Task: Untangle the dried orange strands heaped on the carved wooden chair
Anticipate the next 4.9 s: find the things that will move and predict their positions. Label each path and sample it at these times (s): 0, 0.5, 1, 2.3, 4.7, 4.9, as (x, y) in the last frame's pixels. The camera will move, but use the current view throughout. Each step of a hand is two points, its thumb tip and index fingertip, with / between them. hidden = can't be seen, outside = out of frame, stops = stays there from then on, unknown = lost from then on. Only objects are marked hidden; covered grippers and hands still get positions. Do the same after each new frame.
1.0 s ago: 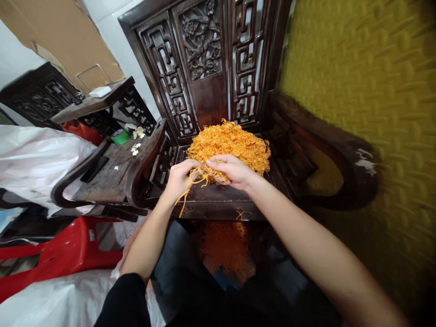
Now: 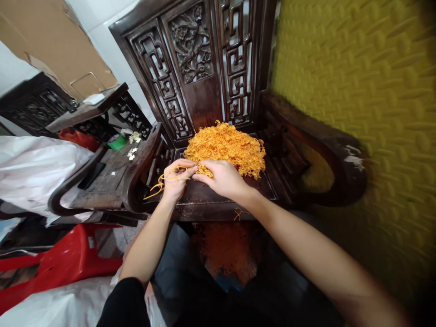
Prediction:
thin branched orange strand: (163, 180) (188, 196) hidden hidden hidden hidden
tangled clump of orange strands: hidden hidden hidden hidden (201, 72) (217, 168)
left hand: (198, 169)/(194, 169) (208, 198)/(211, 201) (220, 182)/(209, 159) (145, 247)/(138, 246) (213, 195)/(215, 194) (205, 178)/(204, 181)
right hand: (193, 176)/(194, 167) (230, 143)/(226, 144) (206, 158)/(197, 163) (213, 148)/(203, 157) (209, 58)/(224, 59) (216, 139)/(225, 140)

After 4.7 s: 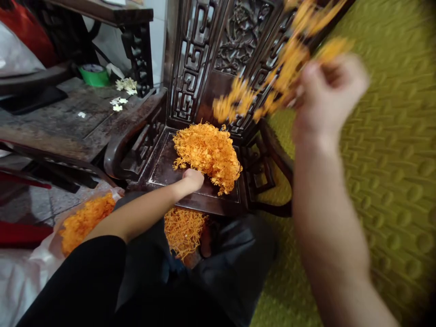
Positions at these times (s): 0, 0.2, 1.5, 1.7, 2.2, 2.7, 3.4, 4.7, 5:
tangled clump of orange strands: (283, 68) (228, 161) (227, 159) (228, 164) (228, 168) hidden hidden hidden hidden
long orange strand with florets: hidden hidden hidden hidden hidden (215, 188) (198, 185) (208, 180) (199, 175)
left hand: (198, 183)/(198, 183) (200, 165)/(197, 168) (212, 173)/(221, 157) (225, 169)/(223, 167) (220, 164)/(205, 174) (226, 181)/(213, 186) (209, 174)/(193, 182) (222, 163)/(215, 178) (215, 157)/(205, 172)
right hand: (306, 62)/(308, 73) (245, 135)/(246, 140) (236, 144)/(228, 147) (230, 148)/(228, 148) (253, 141)/(244, 141) (253, 137)/(245, 149) (262, 139)/(255, 150) (220, 153)/(214, 151) (222, 161)/(219, 165)

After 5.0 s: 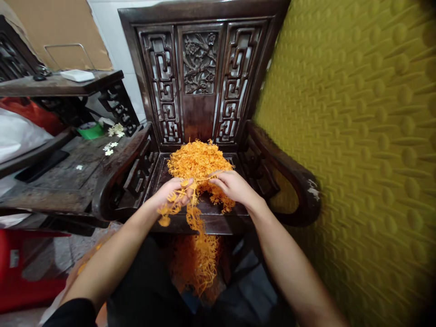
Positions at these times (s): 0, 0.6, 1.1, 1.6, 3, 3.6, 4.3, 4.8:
long orange strand with florets: (185, 202) (187, 208) (193, 207) (205, 191) (186, 156) (211, 182) (206, 169) (186, 163)
left hand: (195, 180)/(190, 197) (196, 192)/(181, 201) (200, 189)/(186, 199) (207, 170)/(198, 185) (197, 173)/(194, 170) (214, 184)/(206, 188) (208, 176)/(204, 171) (202, 179)/(192, 172)
right hand: (208, 180)/(206, 184) (240, 158)/(234, 152) (249, 149)/(239, 157) (201, 179)/(202, 174) (237, 158)/(228, 159) (217, 165)/(218, 170) (208, 173)/(207, 171) unknown

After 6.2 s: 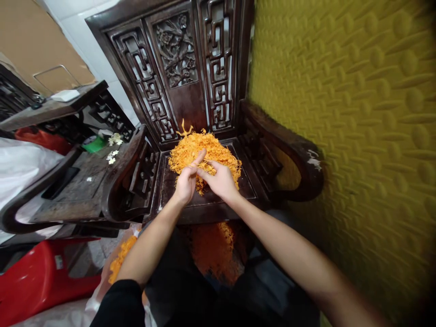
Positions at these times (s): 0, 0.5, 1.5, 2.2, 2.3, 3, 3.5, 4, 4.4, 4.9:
long orange strand with florets: (193, 156) (199, 168) (139, 154) (145, 147) (151, 148) (209, 201) (191, 195) (181, 199) (180, 197) (187, 185)
left hand: (197, 167)/(208, 156) (199, 179)/(208, 161) (165, 151)/(151, 147) (170, 154)/(157, 147) (171, 156)/(160, 147) (211, 212)/(200, 208) (202, 179)/(194, 172) (197, 184)/(190, 178) (192, 179)/(185, 172) (185, 167)/(181, 162)
right hand: (197, 168)/(201, 162) (203, 166)/(201, 160) (189, 195)/(185, 195) (184, 193)/(185, 203) (186, 193)/(183, 201) (195, 179)/(199, 184) (210, 153)/(213, 163) (250, 134)/(248, 143) (218, 157)/(219, 159) (196, 178)/(197, 183)

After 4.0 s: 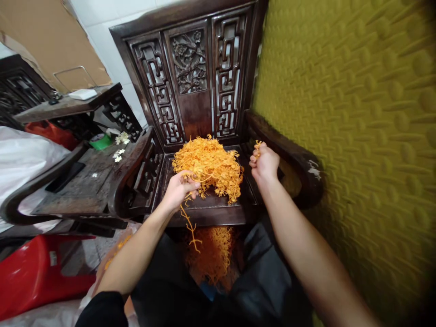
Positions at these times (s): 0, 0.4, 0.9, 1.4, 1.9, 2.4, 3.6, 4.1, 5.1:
long orange strand with florets: (187, 198) (186, 196) (193, 185) (183, 175) (182, 189) (192, 192) (174, 203) (174, 199) (175, 193)
left hand: (204, 185)/(196, 179) (199, 180)/(192, 172) (194, 168)/(189, 163) (188, 167)/(185, 164) (190, 172)/(187, 166) (199, 177)/(193, 172) (193, 198)/(192, 189) (190, 197)/(190, 189) (189, 187)/(190, 179)
right hand: (256, 142)/(253, 150) (225, 162)/(224, 163) (202, 180)/(202, 185) (203, 165)/(206, 173) (219, 165)/(224, 164) (224, 152)/(229, 160) (239, 152)/(239, 151) (209, 180)/(211, 179) (217, 165)/(213, 165)

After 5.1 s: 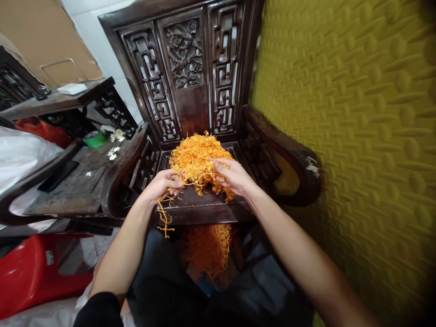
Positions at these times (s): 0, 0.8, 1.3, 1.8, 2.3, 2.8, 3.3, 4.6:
long orange strand with florets: (170, 193) (164, 192) (176, 191) (177, 184) (177, 196) (183, 200) (189, 194) (187, 198)
left hand: (184, 186)/(185, 177) (175, 189)/(174, 183) (185, 187)/(186, 185) (184, 186)/(185, 182) (193, 188)/(191, 189) (195, 192)/(192, 195) (197, 187)/(194, 190) (193, 191)/(188, 194)
right hand: (212, 163)/(209, 162) (242, 147)/(240, 148) unknown

